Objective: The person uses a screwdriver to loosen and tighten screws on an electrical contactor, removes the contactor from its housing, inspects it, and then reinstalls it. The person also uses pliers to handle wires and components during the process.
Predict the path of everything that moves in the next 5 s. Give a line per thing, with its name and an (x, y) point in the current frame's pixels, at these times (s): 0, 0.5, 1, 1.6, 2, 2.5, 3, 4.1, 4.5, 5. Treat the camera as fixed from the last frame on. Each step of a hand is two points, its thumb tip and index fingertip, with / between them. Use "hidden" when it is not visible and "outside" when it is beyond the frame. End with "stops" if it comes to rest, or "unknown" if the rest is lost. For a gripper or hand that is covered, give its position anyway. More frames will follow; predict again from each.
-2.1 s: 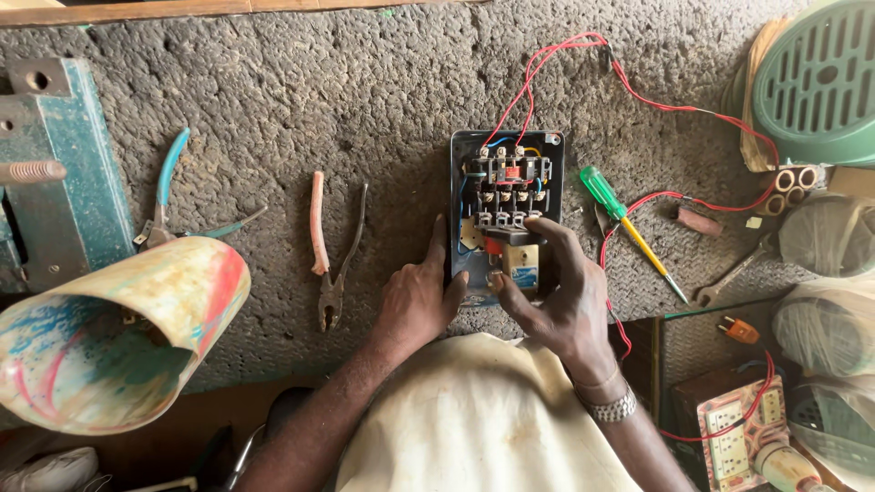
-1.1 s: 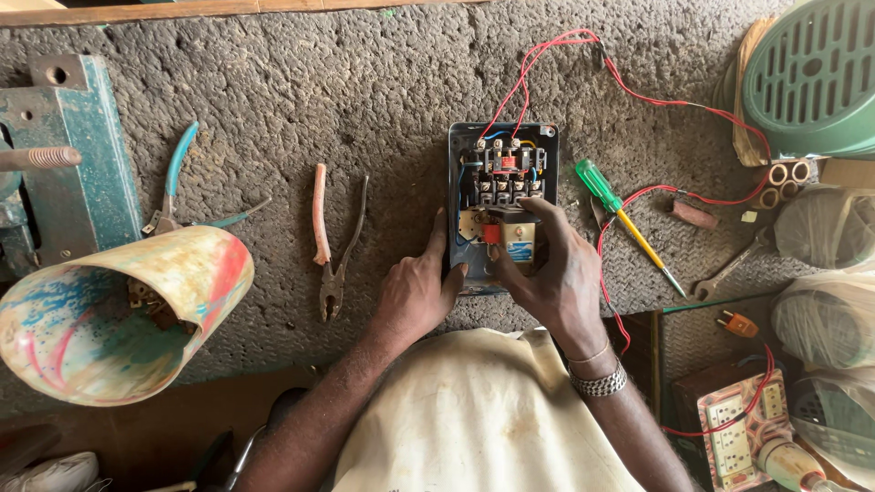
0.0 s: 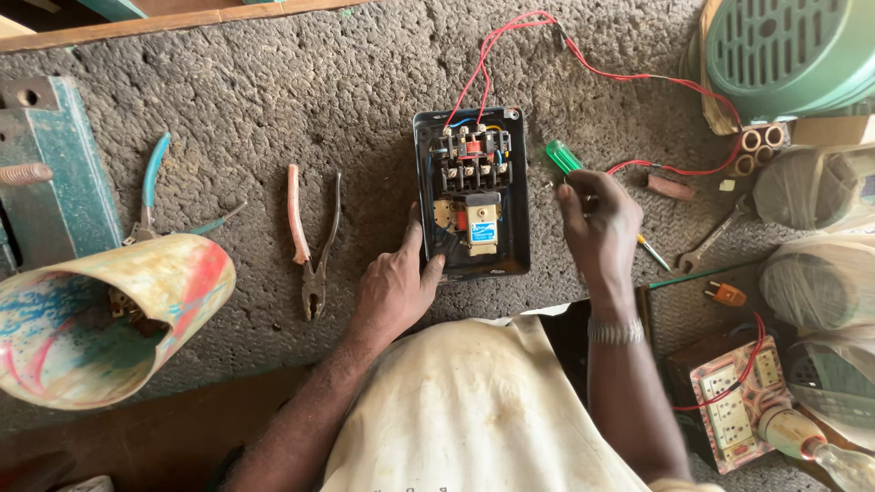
green and yellow screwdriver: (565, 160) (565, 160) (565, 160) (565, 160) (565, 160) (565, 160) (565, 160) (565, 160) (565, 160) (633, 227)
small metal screw: (550, 183) (522, 201) (489, 222) hidden hidden hidden hidden hidden hidden (491, 211)
left hand: (440, 258)/(412, 201) (442, 270)/(415, 219) (435, 258)/(396, 220) (440, 258)/(399, 220) (440, 257)/(399, 220) (443, 260)/(400, 219) (444, 260)/(402, 220) (446, 262)/(401, 218) (446, 261)/(401, 217) (408, 248)/(381, 211)
right hand: (551, 188)/(564, 172) (548, 186)/(553, 184) (497, 229)/(497, 218) (487, 228)/(487, 220) (482, 222)/(488, 217) (488, 227)/(494, 218) (489, 222)/(496, 224) (481, 218)/(498, 223) (482, 217)/(499, 224) (569, 168)/(591, 146)

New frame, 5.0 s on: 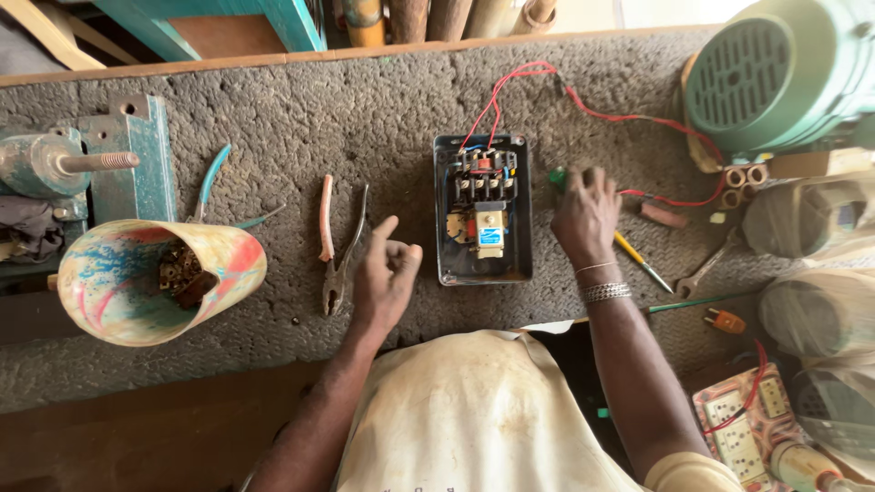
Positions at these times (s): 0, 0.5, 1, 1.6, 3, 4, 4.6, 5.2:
green and yellow screwdriver: (607, 225) (663, 194) (577, 182) (562, 180) (555, 178) (546, 195) (546, 194) (552, 190)
left hand: (416, 250)/(393, 221) (515, 201)/(530, 169) (524, 216)/(535, 196) (521, 216)/(527, 198) (518, 213)/(527, 199) (533, 203)/(548, 184) (532, 205)/(544, 184) (530, 197)/(531, 183)
right hand: (555, 193)/(572, 174) (673, 152)/(721, 118) (619, 161)/(671, 106) (602, 160)/(659, 88) (591, 166)/(650, 93) (580, 187)/(620, 120) (568, 194)/(624, 128) (574, 183)/(631, 127)

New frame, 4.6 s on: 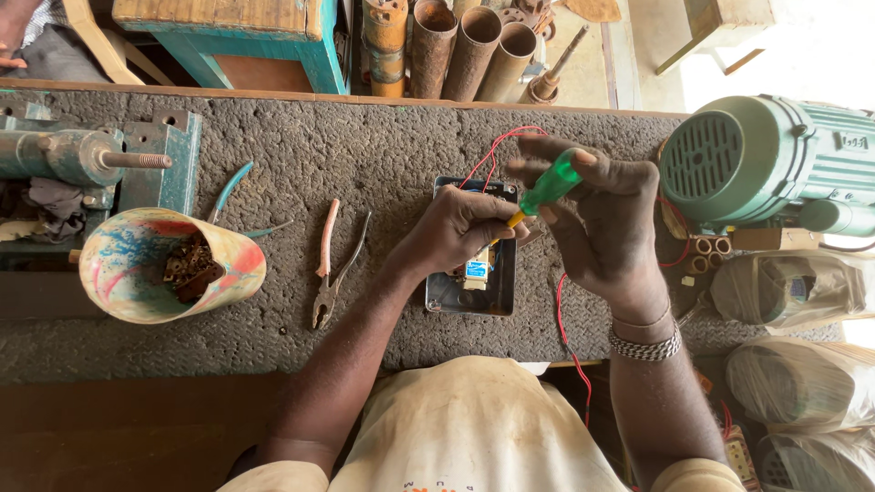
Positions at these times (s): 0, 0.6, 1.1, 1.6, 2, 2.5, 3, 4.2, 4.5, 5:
green and yellow screwdriver: (525, 210) (530, 208) (529, 203) (523, 215) (544, 211) (527, 230) (522, 233) (610, 291) (612, 281) (612, 281)
small metal screw: hidden hidden hidden hidden hidden (468, 223) (455, 209) (481, 262) stops
left hand: (517, 231)/(528, 214) (516, 225)/(518, 213) (518, 227)/(518, 215) (517, 236)/(516, 225) (470, 239)/(470, 219) (434, 255)/(420, 228) (432, 260)/(424, 225) (445, 266)/(448, 245) (450, 262)/(446, 248) (441, 267)/(444, 253)
right hand: (540, 207)/(583, 154) (546, 197)/(588, 153) (536, 195)/(589, 144) (540, 198)/(570, 168) (587, 189)/(554, 236) (602, 208)/(550, 232) (591, 214)/(563, 249) (568, 247)/(581, 240) (565, 265)/(569, 260) (509, 294)/(522, 265)

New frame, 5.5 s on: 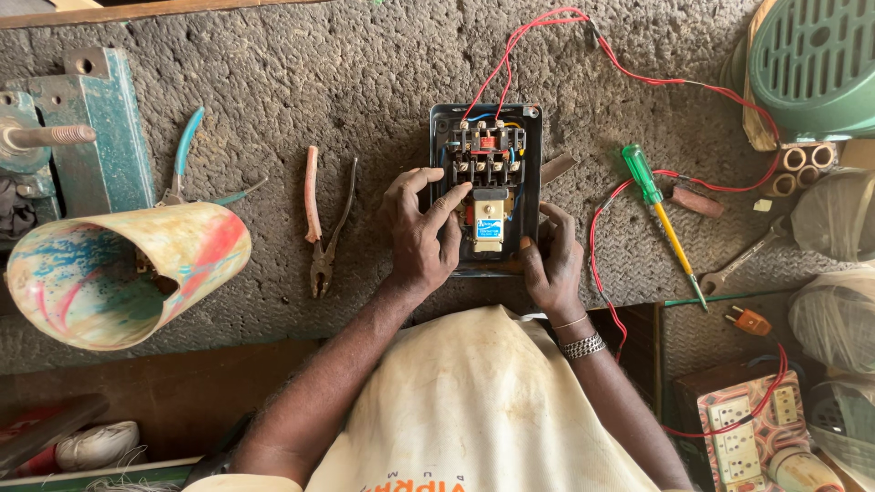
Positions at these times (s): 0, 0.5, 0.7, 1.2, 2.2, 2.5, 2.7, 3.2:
left hand: (452, 213)/(466, 186) (454, 216)/(468, 193) (449, 215)/(469, 192) (450, 215)/(471, 198) (446, 213)/(474, 183) (452, 218)/(481, 200) (451, 215)/(483, 194) (442, 215)/(473, 184)

